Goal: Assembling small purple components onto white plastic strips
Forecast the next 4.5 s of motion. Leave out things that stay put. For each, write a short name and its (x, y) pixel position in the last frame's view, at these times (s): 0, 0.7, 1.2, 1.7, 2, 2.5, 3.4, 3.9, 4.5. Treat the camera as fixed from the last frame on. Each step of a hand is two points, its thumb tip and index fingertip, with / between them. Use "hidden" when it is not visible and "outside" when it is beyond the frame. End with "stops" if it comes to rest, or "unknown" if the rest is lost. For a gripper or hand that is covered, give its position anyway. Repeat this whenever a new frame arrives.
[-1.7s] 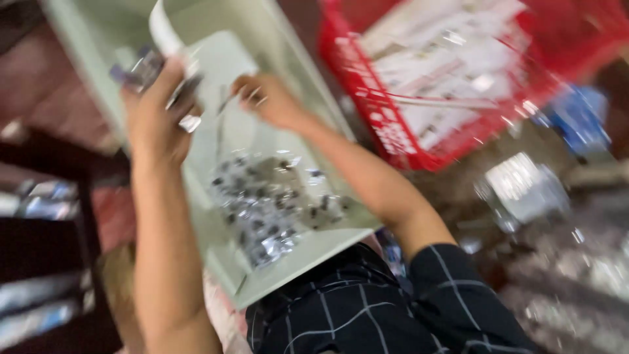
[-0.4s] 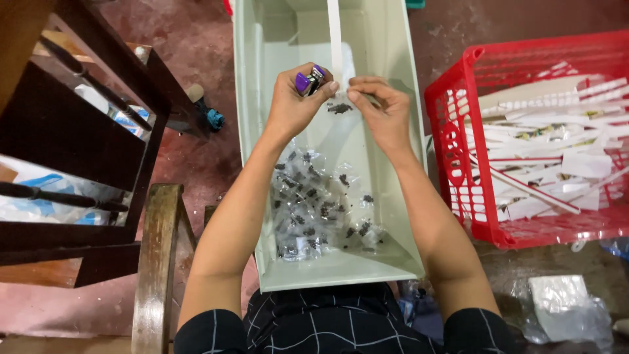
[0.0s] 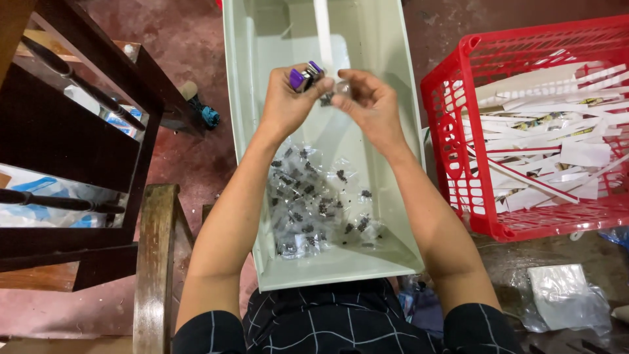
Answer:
purple stapler: (306, 77) (304, 76) (310, 79) (308, 64) (309, 61) (305, 75) (320, 75) (326, 89) (326, 94)
long white strip: (322, 34) (313, 36) (319, 38) (346, 38) (350, 33) (320, 34) (341, 24) (309, 34) (319, 59)
small clear packet of dark pieces: (334, 95) (334, 94) (338, 97) (354, 83) (354, 81) (334, 99) (355, 83) (357, 93) (362, 93)
left hand: (333, 79)/(319, 92) (330, 74)/(316, 90) (334, 76)/(319, 93) (323, 72)/(306, 39) (330, 71)/(318, 51) (338, 76)/(320, 90) (333, 89)/(322, 52) (341, 104)/(338, 84) (345, 101)/(327, 100)
right hand: (334, 99)/(337, 81) (333, 108)/(334, 99) (336, 93)/(335, 97) (352, 81)/(348, 81) (354, 81)/(352, 81) (332, 95)/(334, 104) (349, 85)/(353, 82) (339, 94)/(343, 89) (343, 92)/(347, 78)

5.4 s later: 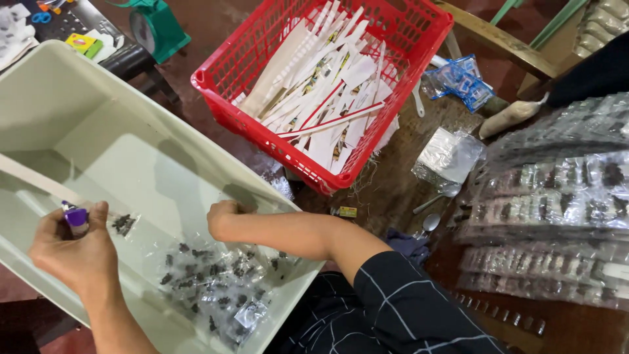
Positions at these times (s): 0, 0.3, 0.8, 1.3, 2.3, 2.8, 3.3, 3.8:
purple stapler: (77, 217) (85, 215) (64, 224) (66, 226) (110, 220) (90, 217) (82, 222) (61, 232)
long white strip: (37, 179) (37, 163) (43, 193) (19, 179) (104, 169) (86, 163) (166, 127) (51, 190)
small clear packet of dark pieces: (124, 224) (127, 225) (122, 231) (122, 233) (149, 239) (128, 231) (122, 243) (126, 242)
small clear packet of dark pieces: hidden hidden (171, 211) (147, 193) (153, 210) (131, 207) (128, 199) (125, 230)
left hand: (103, 202)/(76, 212) (106, 202)/(89, 211) (100, 207)/(85, 232) (97, 211)/(85, 216) (148, 211)/(138, 213) (120, 202)/(102, 220) (114, 205)/(105, 226) (96, 204)/(95, 224)
right hand: (228, 220)/(225, 218) (215, 223)/(213, 215) (185, 195)/(172, 202) (145, 178)/(137, 174) (131, 205)/(145, 201) (120, 196)/(118, 191) (126, 192)/(124, 187) (124, 220)/(120, 216)

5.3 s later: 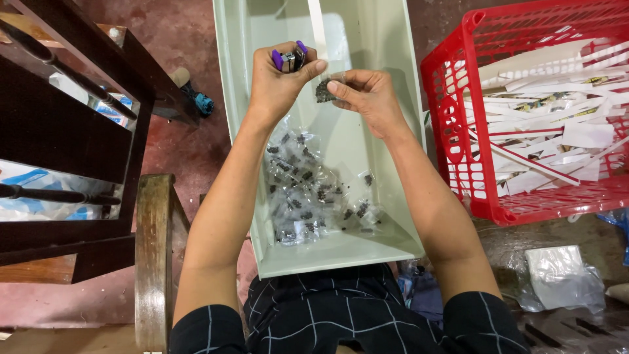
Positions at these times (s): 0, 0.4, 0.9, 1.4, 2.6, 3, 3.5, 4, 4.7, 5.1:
purple stapler: (289, 58) (289, 58) (287, 57) (288, 49) (320, 79) (301, 63) (304, 65) (306, 66) (312, 81) (309, 79)
long white strip: (317, 29) (318, 31) (321, 34) (351, 24) (323, 45) (324, 44) (326, 44) (328, 44) (344, 56) (347, 47)
small clear packet of dark pieces: (326, 89) (326, 91) (329, 91) (349, 70) (353, 83) (333, 91) (304, 88) hidden hidden hidden
left hand: (327, 61)/(316, 67) (329, 64)/(314, 72) (321, 56)/(314, 54) (307, 49)/(285, 31) (335, 91)/(329, 75) (324, 68)/(307, 67) (306, 57)/(277, 66) (318, 76)/(294, 83) (312, 95)/(300, 97) (320, 91)/(309, 93)
right hand: (330, 86)/(330, 80) (330, 88)/(329, 80) (332, 85)/(332, 78) (351, 70)/(353, 62) (333, 88)/(336, 69) (333, 83)/(337, 63) (318, 172)/(321, 165) (336, 110)/(330, 115) (338, 178)/(344, 152) (334, 109)/(333, 110)

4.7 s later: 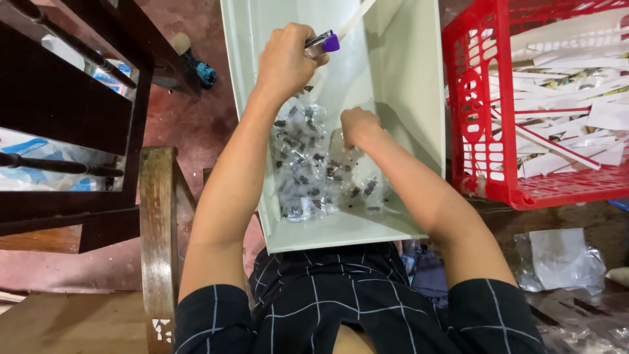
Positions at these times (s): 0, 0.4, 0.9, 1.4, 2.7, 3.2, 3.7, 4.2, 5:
purple stapler: (322, 43) (319, 41) (311, 13) (303, 7) (307, 11) (306, 11) (307, 12) (324, 26) (330, 42)
long white strip: (358, 16) (363, 5) outside outside (335, 2) (336, 1) (335, 2) outside (345, 17)
small clear packet of dark pieces: hidden (343, 81) (357, 44) (360, 90) (338, 55) (338, 55) (338, 57) (356, 42) (353, 52)
left hand: (321, 60)/(309, 61) (330, 56)/(318, 58) (332, 26)/(316, 36) (321, 16)/(311, 23) (340, 24)/(321, 25) (340, 24)/(321, 25) (341, 27)/(317, 31) (339, 41)/(336, 11) (344, 53)/(339, 41)
right hand: (344, 152)/(351, 125) (344, 76)/(343, 77) (362, 36)/(363, 29) (358, 67)/(357, 63) (338, 50)/(336, 49) (336, 55)/(334, 48) (336, 57)/(336, 48) (350, 47)/(352, 36) (347, 45)/(352, 31)

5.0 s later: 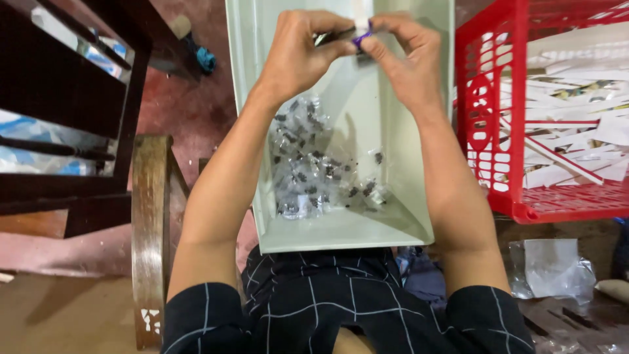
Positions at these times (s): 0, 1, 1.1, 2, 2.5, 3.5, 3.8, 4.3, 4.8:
purple stapler: (344, 37) (347, 35) (346, 37) (330, 18) (316, 2) (315, 1) (323, 8) (311, 1) (310, 1)
long white strip: (362, 12) outside outside outside outside outside outside outside outside
small clear packet of dark pieces: hidden hidden (302, 132) (366, 37) (377, 26) (345, 37) (349, 41) (355, 40) (354, 41)
left hand: (358, 50)/(354, 37) (353, 55)/(344, 34) (350, 56)/(342, 35) (355, 26)/(337, 34) (346, 19)/(321, 23) (348, 16)/(319, 21) (352, 20)/(329, 27) (346, 16)/(334, 11) (344, 14)/(330, 13)
right hand: (361, 42)/(368, 27) (299, 146)/(297, 134) (298, 136)/(297, 131) (381, 27)/(377, 27) (388, 22)/(389, 16) (338, 62)/(345, 36) (349, 43)/(351, 49) (357, 40)/(355, 38) (354, 42)/(355, 38)

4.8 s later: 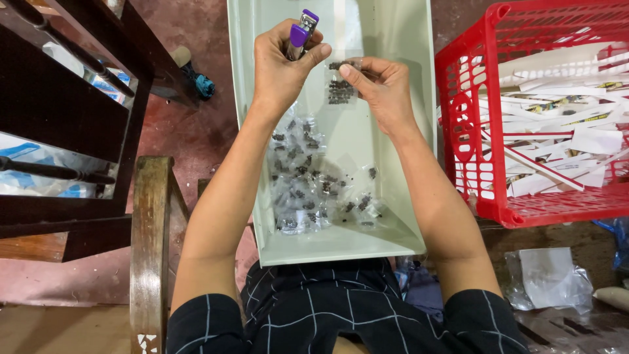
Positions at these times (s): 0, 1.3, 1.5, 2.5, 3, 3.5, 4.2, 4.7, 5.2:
purple stapler: (301, 34) (333, 66) (329, 59) (296, 37) outside (334, 30) (324, 28) (330, 30) (334, 35)
long white strip: (339, 28) (338, 34) (342, 37) outside outside outside outside outside outside
small clear packet of dark pieces: (341, 67) (356, 72) (357, 62) (318, 57) outside (345, 63) (336, 68) hidden hidden
small clear packet of dark pieces: hidden hidden hidden hidden (348, 53) (376, 28) (383, 49) (349, 67) (356, 65)
left hand: (332, 45)/(319, 44) (342, 77)/(339, 62) (337, 67)/(332, 56) (313, 37)/(301, 27) outside (358, 33)/(346, 35) (338, 37)/(329, 43) (345, 40)/(339, 49) (354, 50)/(342, 52)
right hand: (341, 68)/(342, 65) (343, 77)/(351, 55) (343, 70)/(352, 49) (331, 145)/(321, 144) (357, 58)/(358, 52) (384, 36)/(386, 31) (387, 34)/(387, 31) (350, 71)/(353, 62) (356, 49)/(359, 44)

